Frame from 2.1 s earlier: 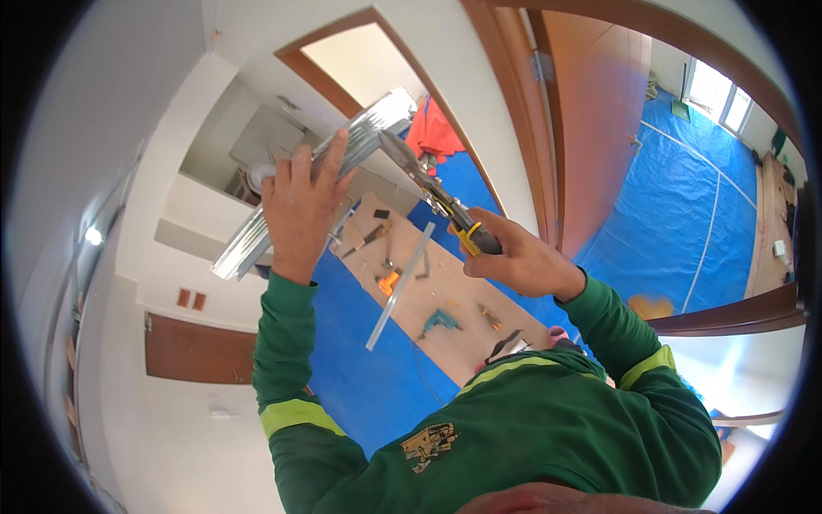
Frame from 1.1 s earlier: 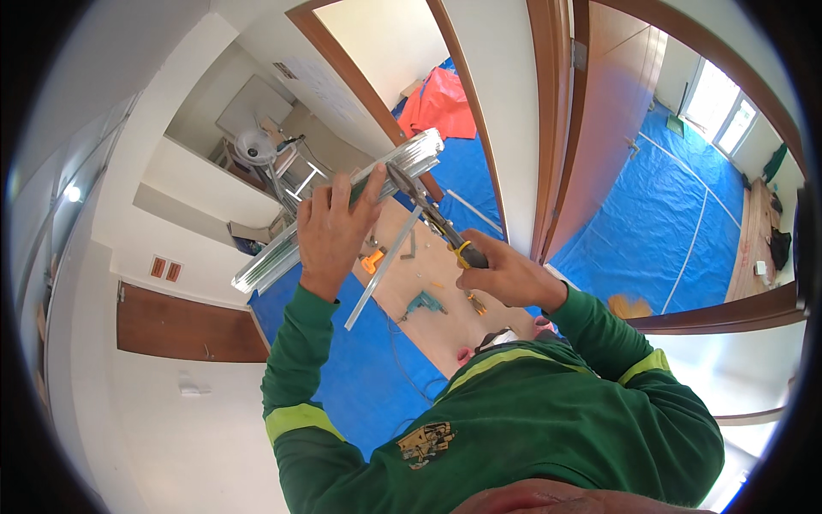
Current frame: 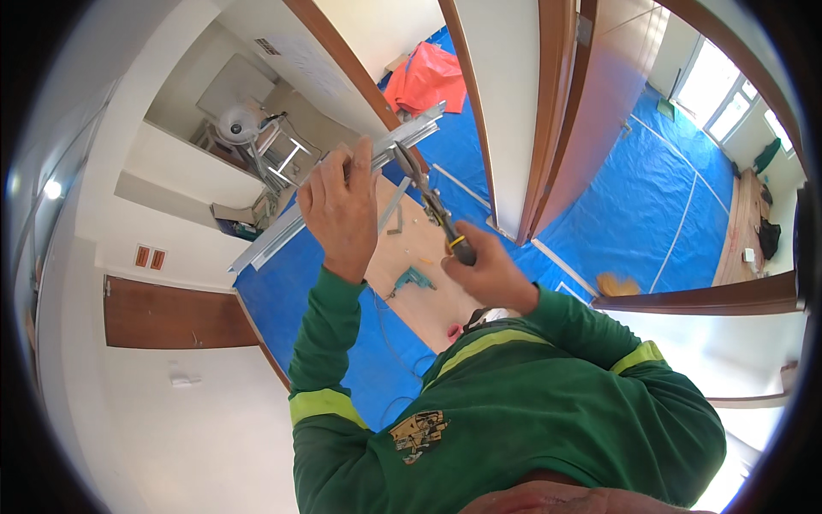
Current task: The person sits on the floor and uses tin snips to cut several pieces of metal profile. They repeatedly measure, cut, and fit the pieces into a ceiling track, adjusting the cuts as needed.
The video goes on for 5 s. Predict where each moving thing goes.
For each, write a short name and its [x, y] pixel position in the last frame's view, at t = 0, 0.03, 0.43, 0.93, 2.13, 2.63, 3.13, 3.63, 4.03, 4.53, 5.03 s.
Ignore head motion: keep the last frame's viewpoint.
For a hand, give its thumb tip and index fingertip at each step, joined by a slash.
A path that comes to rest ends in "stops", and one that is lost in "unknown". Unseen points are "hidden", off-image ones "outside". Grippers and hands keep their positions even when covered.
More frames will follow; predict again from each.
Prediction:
silver metal profile piece: [339, 186] [341, 187] [350, 181] [360, 182] [381, 185] [411, 217] [419, 213] [382, 148] [351, 103] [347, 89] [355, 114]
yellow and black tin snips: [439, 213] [440, 215] [448, 212] [458, 212] [472, 217] [495, 224] [492, 222] [471, 167] [463, 131] [451, 161] [447, 164]
left hand: [372, 177]/[369, 138] [370, 177]/[369, 141] [375, 165]/[388, 140] [390, 168]/[403, 141] [395, 190]/[404, 160] [415, 197]/[426, 213] [423, 195]/[425, 216] [396, 140]/[394, 152] [366, 96]/[355, 120] [359, 83]/[345, 109] [378, 105]/[357, 116]
right hand: [448, 262]/[454, 247] [447, 264]/[452, 250] [453, 262]/[453, 253] [458, 260]/[463, 255] [469, 260]/[474, 263] [500, 261]/[509, 260] [501, 262]/[510, 261] [488, 215]/[495, 205] [486, 191]/[485, 165] [476, 215]/[471, 177] [468, 215]/[461, 169]

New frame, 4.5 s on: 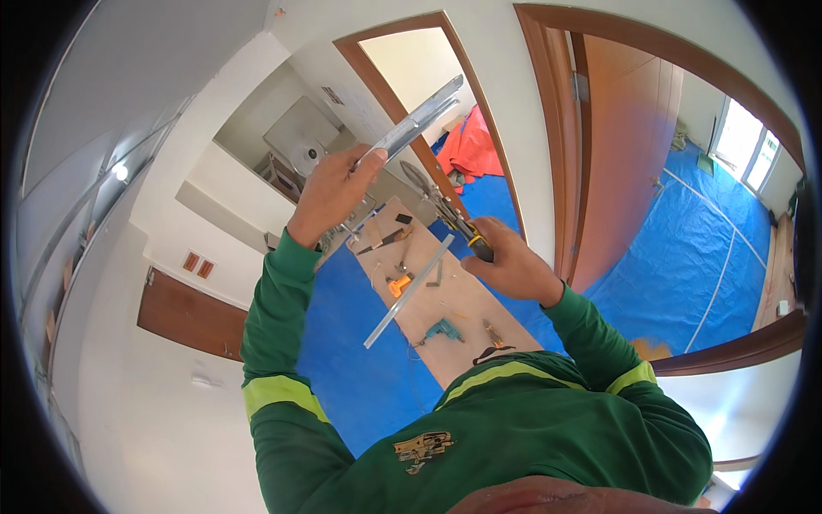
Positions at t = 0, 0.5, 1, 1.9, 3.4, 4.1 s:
silver metal profile piece: [375, 154] [380, 174] [381, 175] [397, 194] [419, 254] [414, 237]
yellow and black tin snips: [453, 216] [452, 219] [451, 222] [458, 231] [470, 275] [477, 260]
left hand: [380, 152]/[376, 169] [394, 168]/[384, 175] [399, 170]/[385, 175] [414, 200]/[398, 188] [414, 259]/[416, 243] [426, 249]/[430, 229]
right hand: [469, 261]/[472, 231] [464, 261]/[465, 224] [458, 263]/[464, 226] [471, 274]/[473, 259] [487, 315]/[500, 301] [487, 281]/[486, 254]

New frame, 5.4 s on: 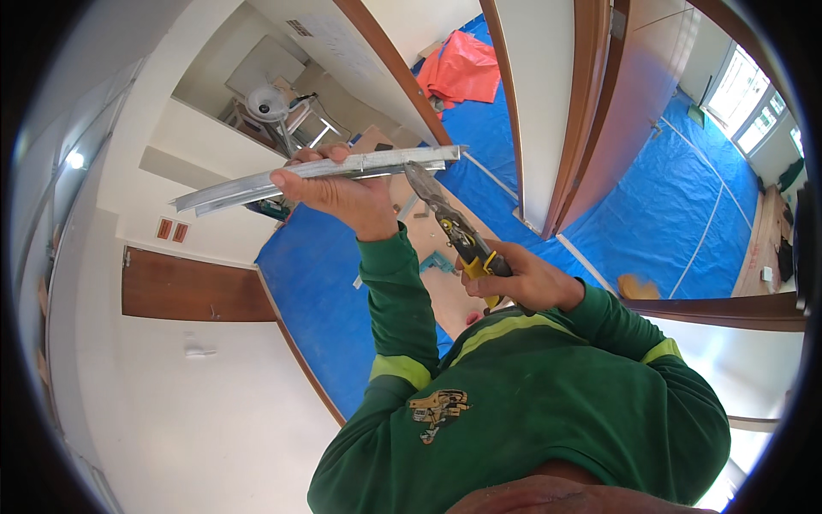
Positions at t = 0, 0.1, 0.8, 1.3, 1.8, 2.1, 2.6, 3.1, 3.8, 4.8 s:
silver metal profile piece: [315, 172] [315, 172] [313, 182] [334, 163] [364, 152] [361, 151] [359, 164] [356, 166] [381, 150] [386, 146]
yellow and black tin snips: [460, 234] [458, 239] [459, 247] [475, 269] [483, 257] [482, 254] [477, 267] [471, 271] [481, 273] [485, 267]
left hand: [267, 177]/[308, 165] [266, 172]/[306, 162] [328, 155]/[316, 159] [349, 178]/[345, 146] [338, 127]/[350, 113] [342, 125]/[354, 110] [331, 144]/[340, 126] [323, 151]/[332, 128] [378, 131]/[388, 114] [386, 121]/[395, 106]
right hand: [471, 285]/[463, 270] [469, 288]/[461, 271] [464, 301]/[457, 285] [504, 310]/[481, 313] [496, 302]/[484, 290] [495, 301]/[482, 288] [481, 311]/[478, 301] [473, 318]/[478, 311] [489, 321]/[488, 310] [487, 312]/[495, 305]

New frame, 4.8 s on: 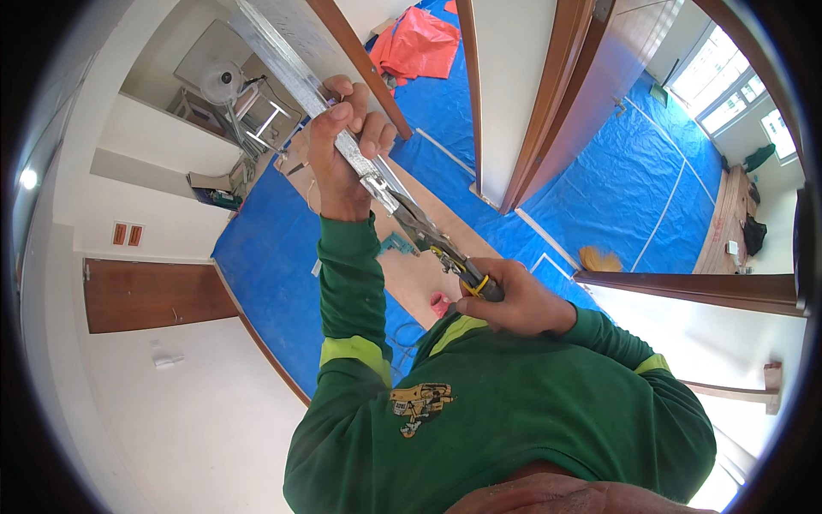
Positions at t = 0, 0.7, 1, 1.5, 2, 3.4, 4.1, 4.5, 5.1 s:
silver metal profile piece: [339, 135] [358, 145] [368, 141] [373, 132] [394, 128] [385, 167] [336, 178] [333, 228] [271, 262]
yellow and black tin snips: [455, 261] [456, 264] [460, 262] [468, 259] [476, 229] [467, 155] [403, 160] [374, 196] [366, 205]
left hand: [339, 106]/[350, 87] [362, 122]/[368, 102] [378, 122]/[382, 100] [381, 106]/[388, 100] [416, 92]/[403, 98] [405, 140]/[387, 140] [373, 169]/[344, 164] [321, 196]/[335, 193] [261, 249]/[261, 246]
right hand: [461, 310]/[467, 301] [463, 314]/[467, 303] [465, 312]/[471, 302] [479, 306]/[477, 299] [485, 283]/[488, 276] [443, 201]/[448, 178] [405, 218]/[404, 196] [372, 244]/[374, 227] [370, 245]/[386, 231]

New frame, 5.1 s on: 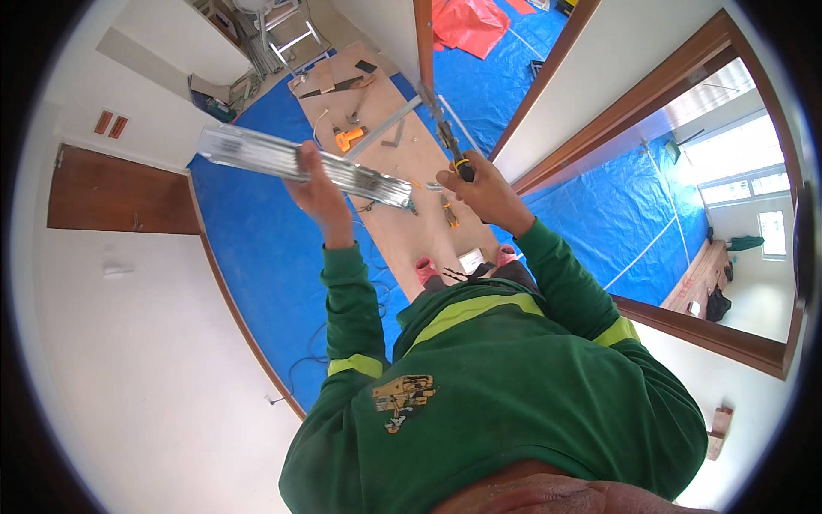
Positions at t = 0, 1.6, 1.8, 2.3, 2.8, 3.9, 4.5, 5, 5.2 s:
yellow and black tin snips: [448, 139] [698, 134] [653, 159] [644, 177] [641, 180] hidden hidden hidden hidden
right hand: [442, 181]/[456, 173] [701, 155]/[666, 126] [642, 191]/[630, 168] [631, 210]/[626, 190] [629, 216]/[623, 193] unknown

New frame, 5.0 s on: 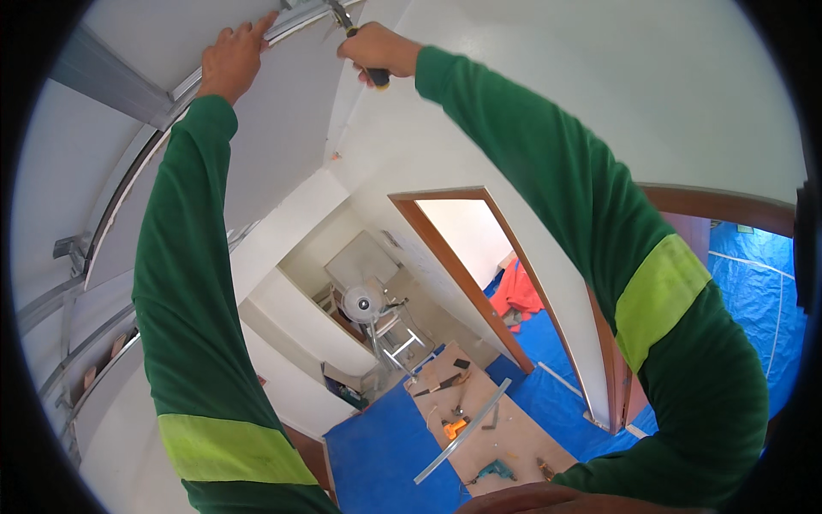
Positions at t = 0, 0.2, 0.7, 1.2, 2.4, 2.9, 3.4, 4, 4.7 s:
silver metal profile piece: [250, 46] [251, 50] [260, 44] [262, 53] [258, 48] [257, 43] [249, 42] [242, 31] [471, 330]
yellow and black tin snips: [353, 35] [358, 31] [350, 32] outside outside [590, 22] [569, 51] [573, 53] [505, 258]
left hand: [260, 39]/[274, 10] [258, 46]/[272, 17] [258, 47]/[274, 20] [258, 65]/[276, 39] [259, 55]/[261, 33] [258, 51]/[262, 31] [254, 48]/[249, 31] [240, 36]/[236, 21] [473, 372]/[451, 351]
right hand: [343, 50]/[353, 59] [344, 50]/[360, 58] [333, 55]/[350, 61] [495, 5]/[503, 22] [555, 5]/[548, 22] [569, 41]/[557, 50] [550, 80]/[539, 84] [551, 78]/[539, 85] [475, 281]/[483, 273]

